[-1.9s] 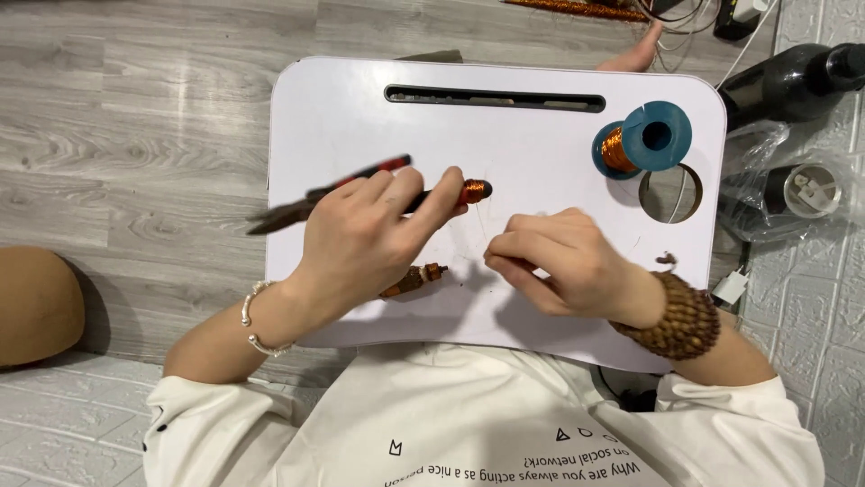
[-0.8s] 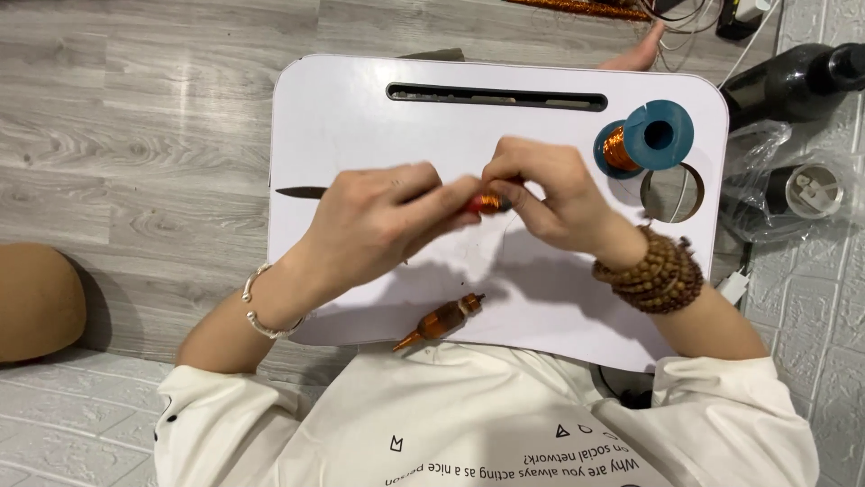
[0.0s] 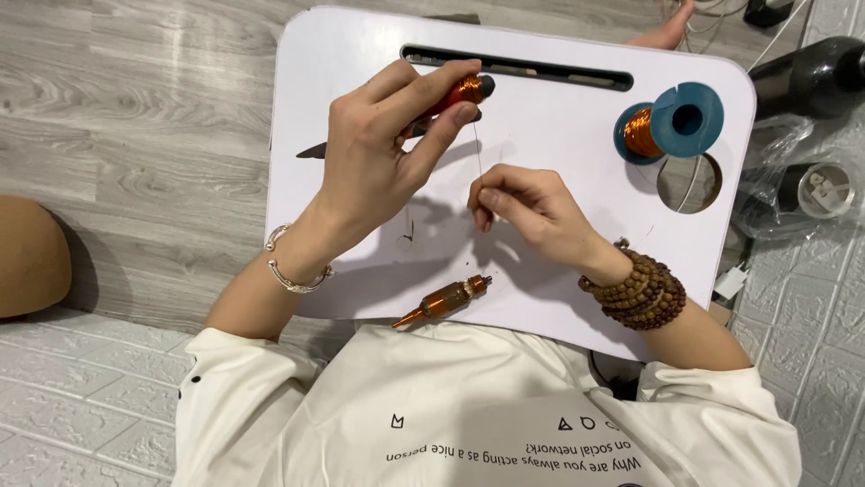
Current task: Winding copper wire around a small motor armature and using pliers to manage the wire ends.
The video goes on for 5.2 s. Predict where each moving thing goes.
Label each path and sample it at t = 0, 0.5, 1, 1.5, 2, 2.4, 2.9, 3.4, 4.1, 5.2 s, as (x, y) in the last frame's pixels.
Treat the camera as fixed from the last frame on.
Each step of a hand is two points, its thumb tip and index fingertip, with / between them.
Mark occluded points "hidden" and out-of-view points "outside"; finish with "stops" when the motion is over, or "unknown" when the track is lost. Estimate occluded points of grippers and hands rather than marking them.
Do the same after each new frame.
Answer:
red and black handled pliers: (399, 124) (390, 95) (396, 144) (416, 161) (423, 167) (430, 179) (424, 176) (413, 149) (406, 156) (382, 173)
small copper-wound motor armature: (445, 302) (445, 302) (451, 307) (463, 315) (459, 317) (466, 312) (472, 308) (507, 307) (552, 292) (581, 258)
thin copper wire strand: (478, 156) (512, 134) (517, 173) (529, 174) (529, 180) (528, 170) (513, 173) (487, 183) (504, 148) (496, 147)
left hand: (469, 105)/(471, 65) (463, 93)/(496, 71) (501, 168)/(491, 146) (514, 196)/(506, 175) (509, 192)/(519, 164) (515, 202)/(520, 177) (501, 195)/(513, 172) (488, 156)/(493, 136) (480, 158)/(485, 138) (461, 186)/(474, 162)
right hand: (482, 193)/(472, 208) (546, 151)/(523, 162) (531, 178)/(524, 169) (540, 160)/(530, 163) (526, 179)/(515, 183) (541, 154)/(530, 155) (516, 167)/(502, 167) (493, 195)/(480, 197) (502, 146)/(486, 147) (503, 109)/(487, 118)

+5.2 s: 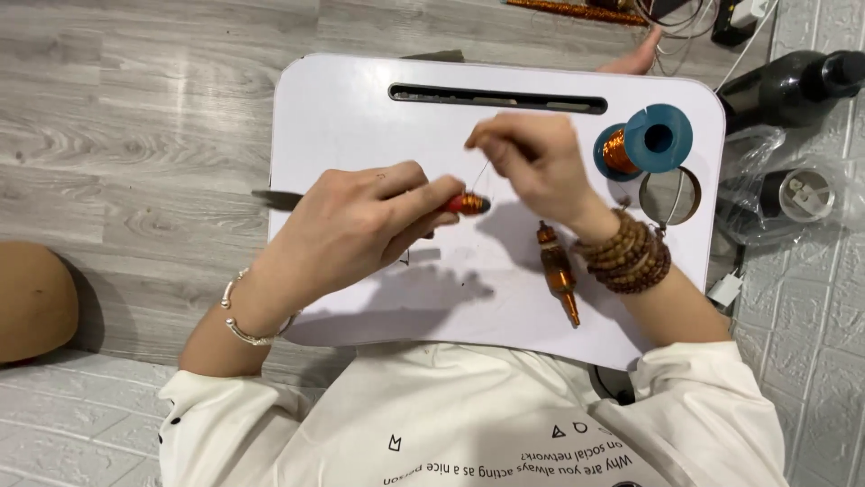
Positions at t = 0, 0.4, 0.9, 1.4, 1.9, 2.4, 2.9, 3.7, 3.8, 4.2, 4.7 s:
red and black handled pliers: (372, 203) (377, 205) (371, 203) (328, 161) (349, 191) (344, 227) (315, 208) (329, 186) (354, 211) (349, 227) (359, 216)
small copper-wound motor armature: (557, 271) (535, 252) (549, 246) (576, 222) (594, 237) (601, 224) (618, 191) (583, 168) (583, 159) (589, 148) (576, 147)
thin copper wire strand: (478, 172) (472, 195) (467, 171) (437, 199) (455, 212) (445, 217) (425, 228) (442, 224) (459, 216) (457, 209) (457, 226)
left hand: (447, 210)/(456, 188) (456, 225)/(457, 208) (447, 203)/(455, 167) (435, 158)/(412, 154) (437, 210)/(432, 205) (439, 248)/(434, 226) (419, 203)/(402, 191) (426, 196)/(427, 184) (455, 238)/(450, 212) (440, 249)/(444, 224) (443, 211)/(451, 183)
right hand: (482, 137)/(468, 145) (486, 176)/(478, 183) (486, 172)/(458, 171) (449, 227)/(437, 226) (471, 207)/(457, 206) (453, 199)/(445, 207) (432, 250)/(422, 247) (459, 246)/(449, 237) (471, 209)/(462, 206) (472, 188)/(461, 183) (469, 242)/(455, 241)

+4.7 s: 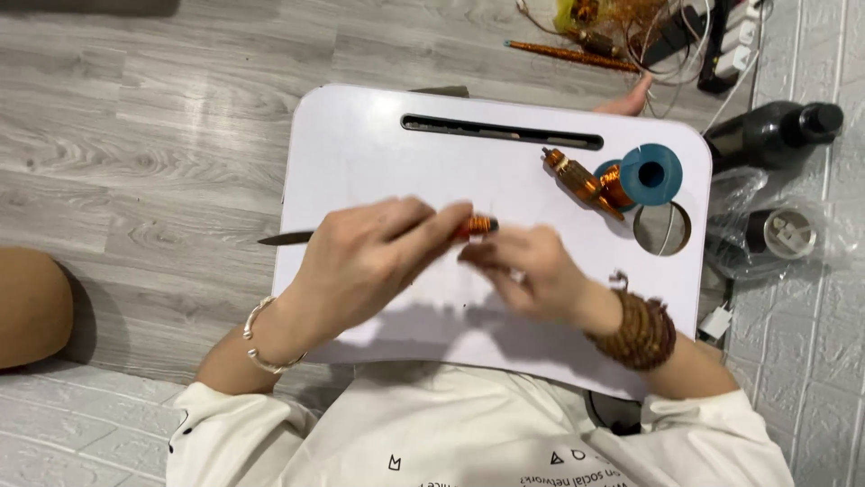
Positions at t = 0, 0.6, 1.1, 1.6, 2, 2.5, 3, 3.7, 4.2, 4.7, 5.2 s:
red and black handled pliers: (378, 233) (410, 251) (364, 213) (378, 248) (396, 240) (391, 224) (412, 240) (399, 247) (388, 243) (373, 254) (402, 285)
small copper-wound motor armature: (578, 180) (596, 188) (583, 175) (579, 177) (571, 179) (567, 190) (557, 180) (505, 151) (471, 146) (448, 167) (437, 174)
thin copper wire strand: (466, 248) (497, 242) (481, 235) (490, 235) (489, 241) (478, 246) (497, 229) (501, 231) (476, 275) (474, 289) (495, 281)
left hand: (456, 232)/(465, 207) (484, 269)/(496, 246) (449, 232)/(450, 222) (462, 262)/(461, 248) (476, 263)/(481, 249) (471, 228)/(470, 211) (491, 252)/(491, 236) (472, 252)/(473, 236) (467, 255)/(468, 244) (452, 265)/(460, 250) (472, 306)/(486, 290)
right hand: (477, 263)/(463, 262) (521, 231)/(482, 231) (505, 240)/(482, 233) (500, 220)/(490, 219) (499, 226)/(489, 226) (489, 259)/(476, 259) (505, 218)/(492, 212) (492, 248)/(483, 247) (485, 286)/(480, 289) (490, 300)/(480, 298) (502, 263)/(491, 264)

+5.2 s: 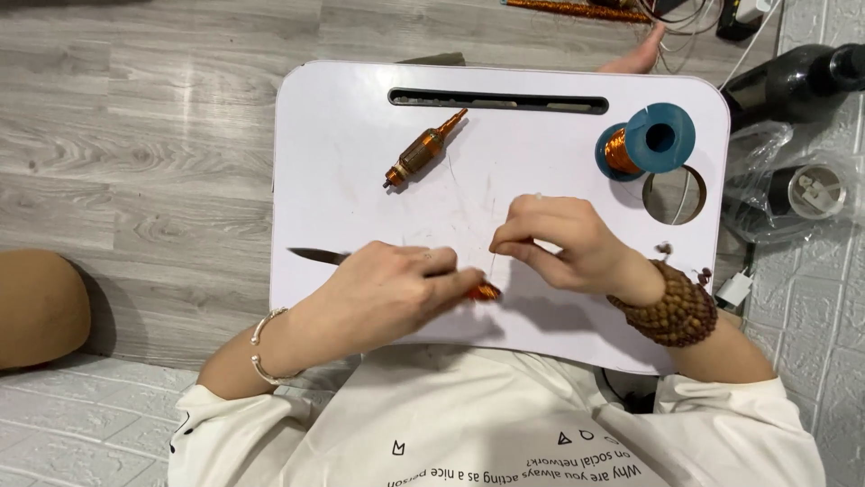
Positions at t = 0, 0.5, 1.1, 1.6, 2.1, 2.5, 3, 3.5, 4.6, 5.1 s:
red and black handled pliers: (393, 272) (388, 275) (386, 220) (388, 234) (394, 249) (403, 255) (393, 248) (382, 235) (406, 265) (367, 231)
small copper-wound motor armature: (423, 152) (426, 157) (439, 160) (448, 133) (458, 106) (454, 132) (472, 127) (471, 123) (474, 125) (501, 150)
thin copper wire strand: (492, 262) (483, 249) (477, 235) (490, 238) (493, 234) (495, 230) (496, 225) (487, 238) (487, 227) (460, 238)
left hand: (467, 290)/(482, 273) (468, 285)/(477, 251) (471, 217)/(472, 196) (469, 252)/(470, 235) (472, 261)/(480, 240) (485, 266)/(491, 240) (463, 238)/(471, 202) (465, 235)/(468, 214) (472, 273)/(488, 245) (440, 224)/(444, 192)
right hand: (499, 243)/(487, 244) (487, 250)/(477, 249) (490, 255)/(479, 254) (504, 236)/(490, 235) (497, 223)/(494, 220) (498, 222)/(497, 222) (488, 235)/(480, 237) (494, 233)/(486, 235) (487, 210)/(476, 210) (476, 258)/(460, 258)

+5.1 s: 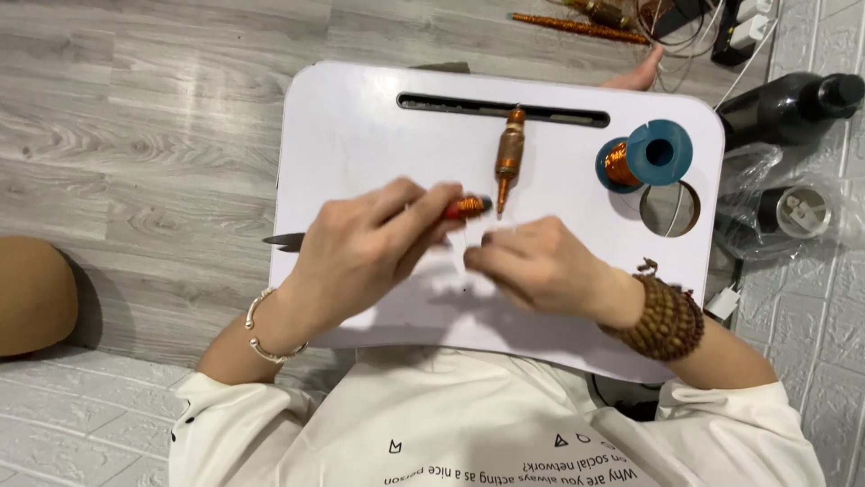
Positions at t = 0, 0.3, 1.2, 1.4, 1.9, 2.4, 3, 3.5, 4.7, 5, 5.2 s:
red and black handled pliers: (378, 229) (389, 256) (363, 240) (397, 271) (397, 244) (421, 217) (404, 198) (387, 208) (383, 254) (379, 242) (342, 216)
small copper-wound motor armature: (510, 154) (551, 153) (601, 168) (601, 172) (604, 186) (591, 195) (580, 197) (576, 202) (630, 236) (629, 237) (619, 245)
thin copper wire strand: (466, 239) (480, 220) (469, 253) (487, 256) (483, 223) (495, 227) (490, 215) (486, 232) (485, 243) (460, 220) (438, 212)
left hand: (450, 224)/(455, 193) (456, 261)/(467, 231) (451, 238)/(451, 213) (477, 292)/(474, 269) (462, 254)/(473, 215) (483, 217)/(492, 182) (465, 199)/(476, 163) (469, 226)/(458, 211) (466, 268)/(445, 266) (446, 250)/(468, 232) (420, 210)/(410, 189)
right hand: (481, 260)/(465, 259) (492, 205)/(480, 211) (482, 274)/(476, 273) (497, 245)/(491, 242) (500, 230)/(480, 224) (508, 241)/(495, 240) (498, 239)/(491, 231) (503, 244)/(498, 231) (487, 232)/(491, 227) (464, 209)/(461, 211) (446, 223)/(441, 220)

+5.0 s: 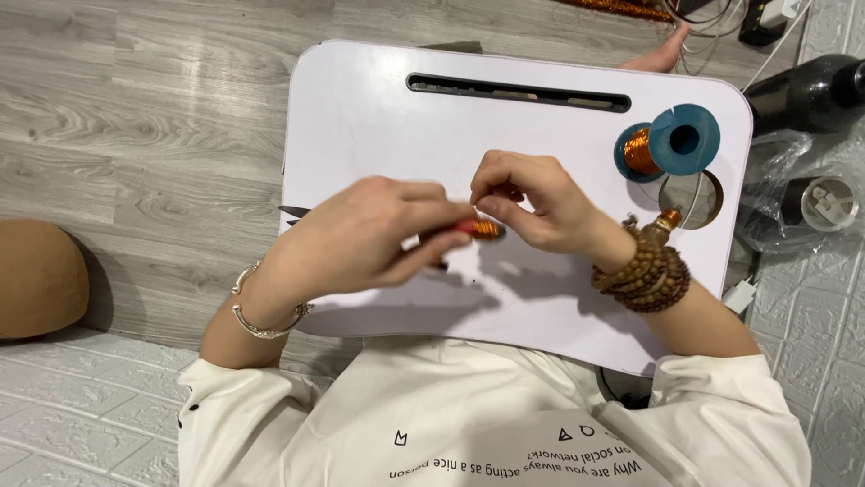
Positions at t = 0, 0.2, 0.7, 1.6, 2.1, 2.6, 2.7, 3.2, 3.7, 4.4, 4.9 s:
red and black handled pliers: (392, 231) (353, 203) (368, 224) (384, 209) (383, 194) (378, 189) (378, 191) (424, 189) (404, 187) (417, 231) (402, 205)
small copper-wound motor armature: (655, 233) (644, 240) (638, 252) (638, 239) (637, 233) (624, 246) (623, 245) (617, 251) (617, 251) (566, 256) (564, 270)
thin copper wire strand: (476, 210) (452, 201) (465, 207) (477, 206) (502, 208) (536, 213) (535, 217) (519, 184) (503, 160) (496, 205) (502, 209)
left hand: (462, 242)/(485, 223) (434, 199)/(424, 176) (433, 232)/(451, 216) (482, 233)/(477, 217) (468, 213)/(476, 184) (433, 186)/(438, 164) (433, 194)/(436, 168) (508, 181)/(511, 162) (490, 170)/(504, 141) (488, 229)/(485, 223) (484, 216)/(484, 197)
right hand: (480, 198)/(477, 200) (460, 212)/(456, 209) (473, 198)/(458, 204) (486, 203)/(478, 202) (501, 239)/(507, 188) (619, 250)/(604, 225) (611, 253)/(598, 224) (522, 211)/(515, 162) (504, 156)/(496, 148) (497, 187)/(493, 195) (504, 202)/(496, 209)

